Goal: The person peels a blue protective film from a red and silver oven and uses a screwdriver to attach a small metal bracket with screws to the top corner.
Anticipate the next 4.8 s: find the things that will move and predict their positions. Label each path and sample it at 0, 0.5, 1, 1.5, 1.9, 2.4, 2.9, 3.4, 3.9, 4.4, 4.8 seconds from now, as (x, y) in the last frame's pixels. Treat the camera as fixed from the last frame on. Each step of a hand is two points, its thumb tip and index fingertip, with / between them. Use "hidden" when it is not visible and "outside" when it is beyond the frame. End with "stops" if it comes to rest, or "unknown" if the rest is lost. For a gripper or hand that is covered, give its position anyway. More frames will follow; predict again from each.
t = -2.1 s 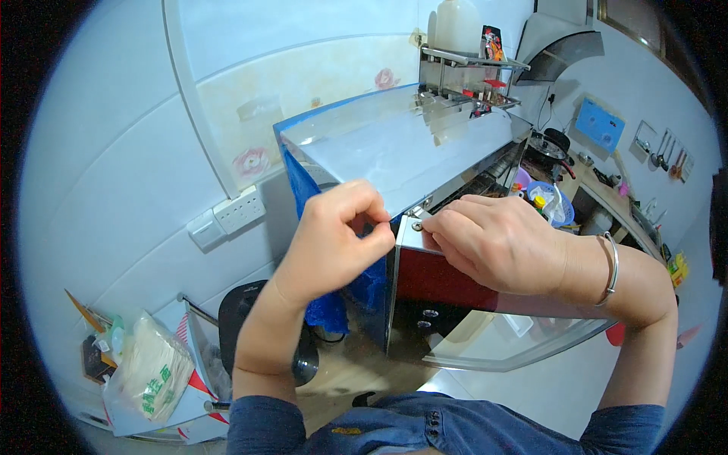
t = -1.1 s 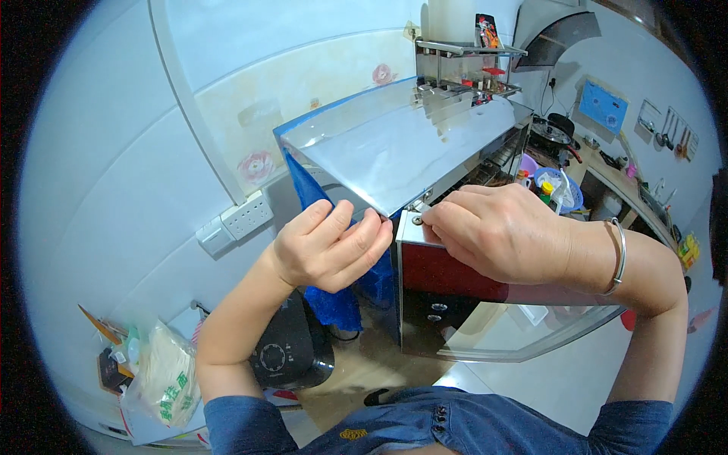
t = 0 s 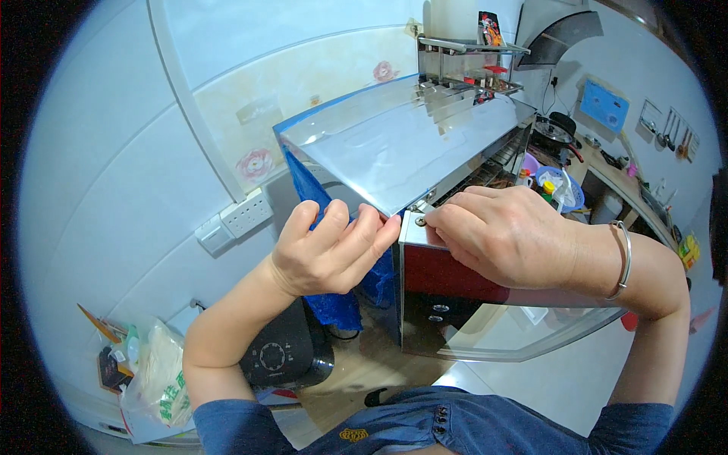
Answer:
red and silver oven door with glass window: (504, 297) (502, 300) (500, 301) (499, 302) (497, 303) (496, 302) (495, 301) (499, 301) (493, 305) stops
left hand: (368, 225)/(386, 218) (384, 246)/(396, 219) (401, 244)/(396, 215) (400, 243)/(398, 215) (399, 242)/(398, 215) (390, 230)/(390, 214) (390, 237)/(397, 218) (390, 238)/(390, 238) (404, 249)/(403, 217) (409, 252)/(403, 214) (404, 253)/(400, 219)
right hand: (449, 243)/(459, 230) (454, 238)/(457, 227) (451, 238)/(461, 229) (458, 235)/(453, 225) (454, 239)/(461, 228) (455, 236)/(457, 226) (452, 240)/(462, 230) (460, 230)/(450, 221) (456, 230)/(446, 221) (457, 236)/(452, 223) (459, 235)/(454, 222)

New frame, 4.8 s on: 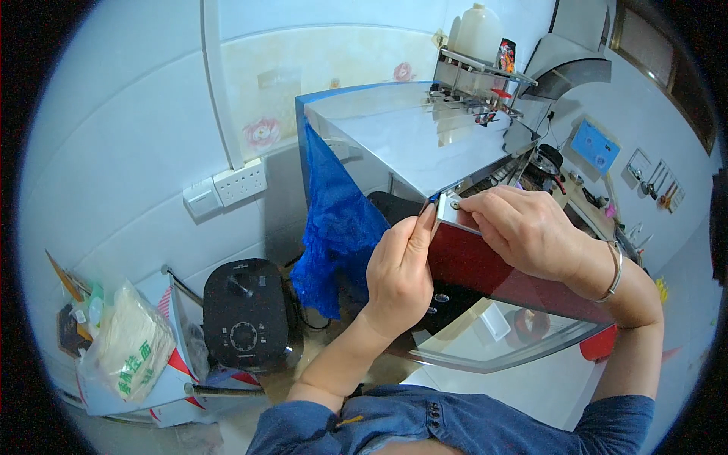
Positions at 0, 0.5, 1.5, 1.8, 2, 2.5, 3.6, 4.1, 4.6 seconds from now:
left hand: (420, 237)/(426, 202) (423, 236)/(429, 198) (418, 235)/(426, 203) (408, 231)/(421, 195) (415, 235)/(429, 197) (412, 232)/(424, 201) (410, 221)/(423, 204) (409, 219)/(425, 200) (413, 233)/(420, 217)

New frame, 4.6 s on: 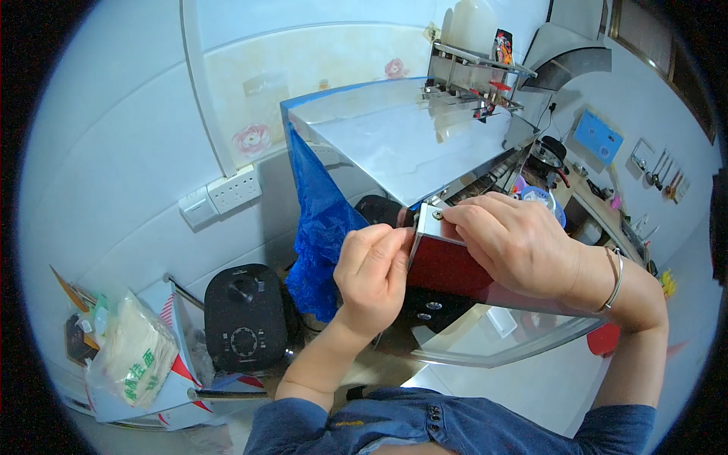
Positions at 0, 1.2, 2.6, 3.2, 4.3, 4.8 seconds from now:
left hand: (398, 243)/(404, 227) (406, 253)/(414, 211) (398, 223)/(411, 207) (402, 244)/(409, 223) (403, 249)/(406, 235) (388, 252)/(381, 237)
right hand: (463, 243)/(467, 228) (473, 225)/(458, 213) (465, 245)/(458, 212) (468, 239)/(460, 214) (463, 235)/(460, 216) (462, 234)/(458, 214)

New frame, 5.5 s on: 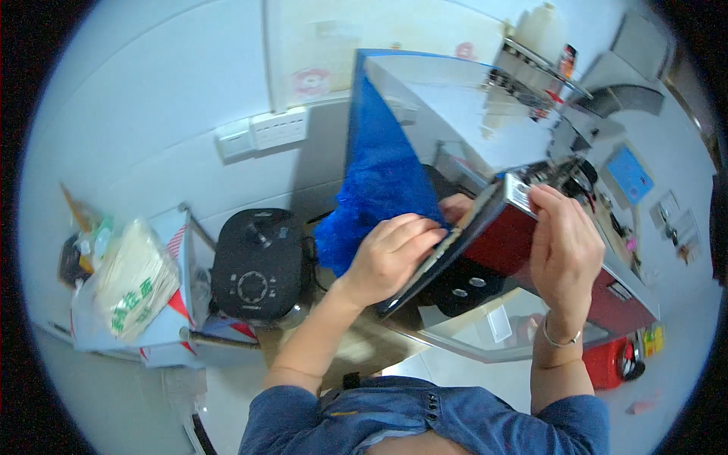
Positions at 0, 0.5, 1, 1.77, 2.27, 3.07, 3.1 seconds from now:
blue protective film: (375, 188) (375, 188) (375, 188) (388, 193) stops
red and silver oven door with glass window: (519, 280) (528, 280) (532, 284) (523, 277) (530, 266) (539, 284) (540, 284)
left hand: (428, 251)/(440, 234) (447, 243)/(454, 230) (440, 241)/(447, 234) (454, 229)/(443, 245) (415, 237)/(392, 249) (446, 239)/(421, 250) (444, 240)/(420, 249)

